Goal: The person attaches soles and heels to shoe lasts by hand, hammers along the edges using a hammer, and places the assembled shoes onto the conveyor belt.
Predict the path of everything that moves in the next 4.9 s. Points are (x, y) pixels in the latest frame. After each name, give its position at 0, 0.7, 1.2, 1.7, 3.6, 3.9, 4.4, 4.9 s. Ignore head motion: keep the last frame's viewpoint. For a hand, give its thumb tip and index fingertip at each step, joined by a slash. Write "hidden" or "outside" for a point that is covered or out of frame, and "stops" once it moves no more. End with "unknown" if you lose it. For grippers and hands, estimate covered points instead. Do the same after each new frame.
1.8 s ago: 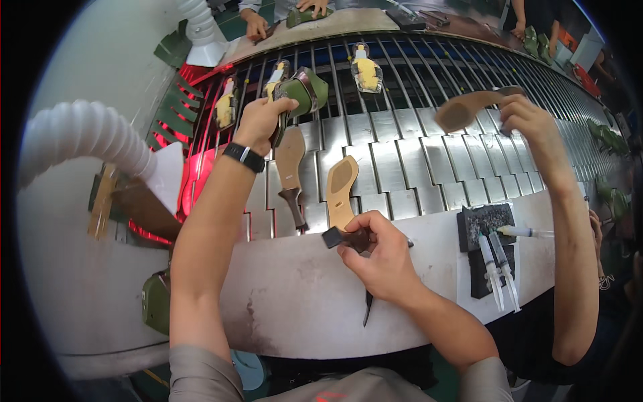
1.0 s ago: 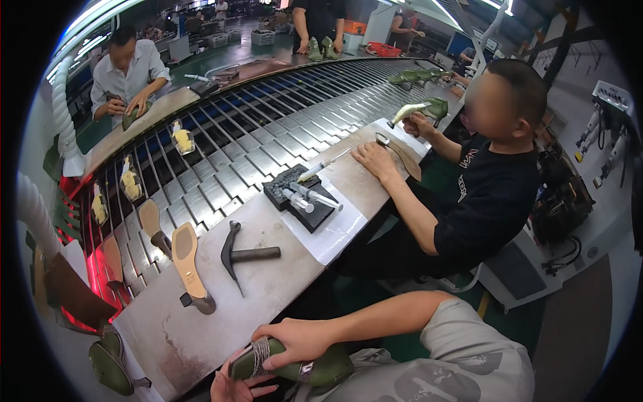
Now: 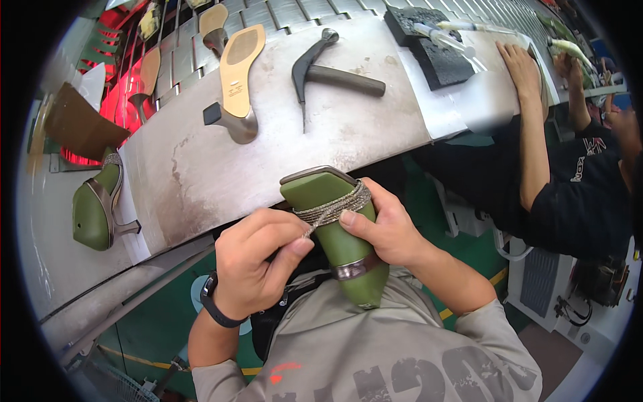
green shoe last with metallic and rhinestone straps: (345, 239) (362, 226) (372, 231) (376, 237) (368, 220) (371, 219) (286, 225) (128, 172)
tan sole with metallic high heel: (236, 83) (236, 83) (236, 83) (236, 83) (236, 83) (236, 83) (236, 83) (238, 68)
left hand: (306, 233)/(300, 231) (319, 199)/(325, 198) (338, 204)/(341, 203) (371, 256)/(347, 180) (379, 247)/(355, 186) (386, 242)/(369, 190) (298, 241)/(292, 195) (111, 191)/(123, 132)
right hand: (340, 212)/(339, 196) (389, 174)/(339, 180) (397, 182)/(363, 174) (424, 198)/(361, 183) (416, 198)/(380, 195) (404, 196)/(382, 192) (300, 185)/(298, 157) (219, 84)/(230, 104)

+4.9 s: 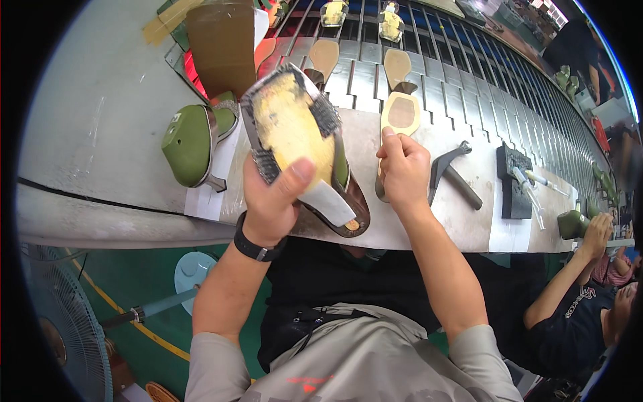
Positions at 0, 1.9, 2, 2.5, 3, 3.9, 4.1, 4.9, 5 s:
green shoe last with metallic and rhinestone straps: (306, 151) (364, 247) (371, 242) (410, 247) (421, 207) (385, 244) (366, 241) (376, 183) (381, 187)
tan sole with metallic high heel: (397, 129) (407, 272) (411, 273) (445, 240) (463, 210) (355, 296) (335, 288) (420, 181) (427, 187)
left hand: (301, 159)/(304, 108) (423, 276)/(426, 175) (420, 237)/(421, 170) (439, 175)/(460, 140) (460, 136)/(468, 105) (346, 253)/(338, 229) (329, 235)/(314, 213) (406, 79)/(421, 64) (417, 75)/(430, 70)
right hand: (383, 132)/(378, 151) (395, 291)/(390, 300) (398, 291)/(394, 304) (458, 249)/(423, 242) (482, 187)/(442, 183) (368, 312)/(376, 311) (346, 305)/(356, 302) (429, 192)/(402, 204) (456, 192)/(420, 202)

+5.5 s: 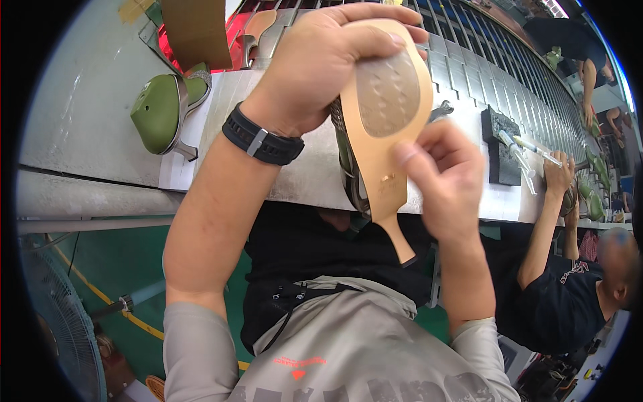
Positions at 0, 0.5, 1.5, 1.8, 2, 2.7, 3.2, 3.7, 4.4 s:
green shoe last with metallic and rhinestone straps: (347, 146) (376, 180) (340, 175) (342, 176) (343, 159) (344, 161) stops
tan sole with metallic high heel: (382, 141) (393, 149) (356, 181) (356, 180) (360, 156) (376, 155) (378, 159) (382, 160) (379, 150)
left hand: (398, 21)/(411, 25) (271, 118)/(324, 113) (311, 96)/(365, 122) (328, 96)/(369, 123) (365, 60)/(376, 100) (385, 80)/(384, 95) (388, 83)/(382, 96) (394, 86)/(385, 100) (393, 91)/(387, 100)
right hand: (395, 147)/(406, 141) (461, 201)/(446, 177) (365, 176)/(382, 152) (361, 172)/(379, 149) (372, 133)/(389, 115) (376, 109)/(391, 106) (364, 124)/(373, 132) (364, 133)/(365, 123) (373, 149)/(367, 131)

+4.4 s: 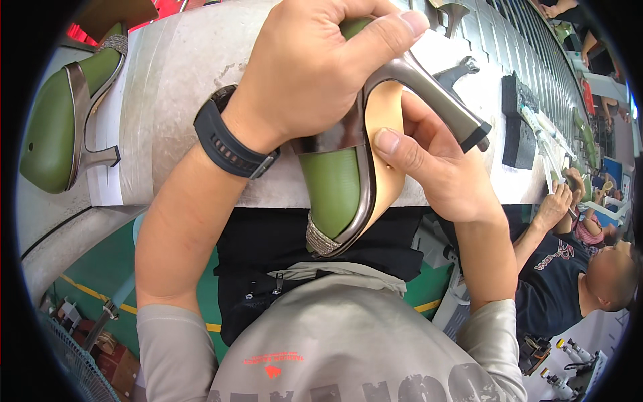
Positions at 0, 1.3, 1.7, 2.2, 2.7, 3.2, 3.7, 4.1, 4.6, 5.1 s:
green shoe last with metallic and rhinestone straps: (334, 151) (343, 159) (303, 165) (278, 142) (277, 140) (313, 127) (315, 130) (331, 104) (334, 108) (354, 88)
tan sole with metallic high heel: (385, 131) (390, 143) (339, 126) (291, 198) (282, 210) (313, 178) (307, 197) (345, 138) (351, 144) (376, 128)
dark cobbler's hammer: (452, 78) (452, 78) (452, 78) (452, 78) (452, 78) (452, 78) (452, 78) (452, 78) (452, 78) (521, 124)
left hand: (422, 36)/(402, 47) (465, 46)/(403, 47) (315, 80)/(274, 6) (305, 223)/(259, 139) (309, 217)/(274, 150) (314, 207)/(303, 122) (316, 204)/(314, 129) (330, 148)/(311, 94) (322, 146)/(320, 83) (372, 84)/(375, 29)
right hand: (377, 131)/(360, 92) (376, 97)/(354, 82) (334, 162)/(348, 91) (308, 203)/(295, 125) (308, 186)/(306, 129) (325, 185)/(318, 99) (333, 176)/(331, 111) (371, 127)/(371, 56) (438, 105)/(466, 68) (489, 105)/(480, 79)

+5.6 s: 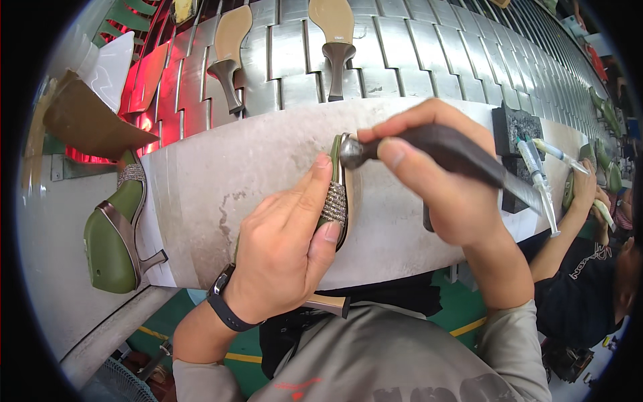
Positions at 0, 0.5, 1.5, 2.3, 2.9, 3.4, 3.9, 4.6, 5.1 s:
green shoe last with metallic and rhinestone straps: (327, 206) (330, 218) (304, 230) (317, 224) (330, 218) (262, 209) (266, 278) (268, 317) (270, 259)
tan sole with metallic high heel: (347, 226) (345, 235) (306, 262) (312, 264) (345, 233) (300, 204) (387, 289) (284, 289) (299, 242)
dark cobbler's hammer: (442, 156) (434, 230) (357, 317) (337, 341) (443, 229) (434, 161) outside outside (405, 319)
left hand: (326, 223)/(327, 153) (322, 210)/(323, 158) (294, 225)/(298, 188) (302, 222)/(305, 192) (350, 230)/(327, 144) (313, 220)/(265, 111) (405, 288)/(417, 239) (381, 344)/(339, 381) (341, 296)/(303, 291)
right hand: (385, 151)/(377, 136) (391, 242)/(387, 206) (327, 294)/(329, 284) (316, 312)/(310, 299) (402, 213)/(399, 189) (405, 137)/(398, 128) outside/(475, 401) outside/(395, 395) (379, 323)/(374, 301)

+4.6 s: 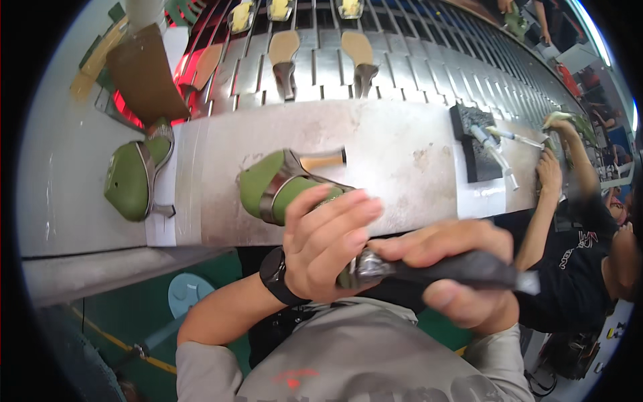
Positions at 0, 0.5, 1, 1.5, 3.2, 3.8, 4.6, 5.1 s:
green shoe last with metallic and rhinestone straps: (296, 196) (286, 198) (282, 194) (286, 194) (295, 206) (288, 190) (287, 194) (286, 200)
tan sole with metallic high heel: (316, 163) (313, 183) (306, 177) (312, 177) (323, 191) (307, 172) (309, 180) (309, 188)
dark cobbler's hammer: (452, 271) (403, 248) (394, 226) (389, 299) (364, 144) (354, 154) (312, 122) (321, 142)
left hand: (386, 258)/(362, 227) (342, 246)/(314, 221) (337, 240)/(317, 223) (347, 245)/(316, 219) (345, 256)/(340, 244) (336, 263)/(327, 224) (281, 153)/(280, 132) (276, 154)/(273, 128)
right hand: (417, 290)/(413, 251) (380, 254)/(374, 234) (364, 247)/(357, 223) (354, 308)/(353, 279) (334, 164)/(338, 165) (324, 163)/(323, 155) (301, 97)/(299, 117) (306, 118)/(306, 138)

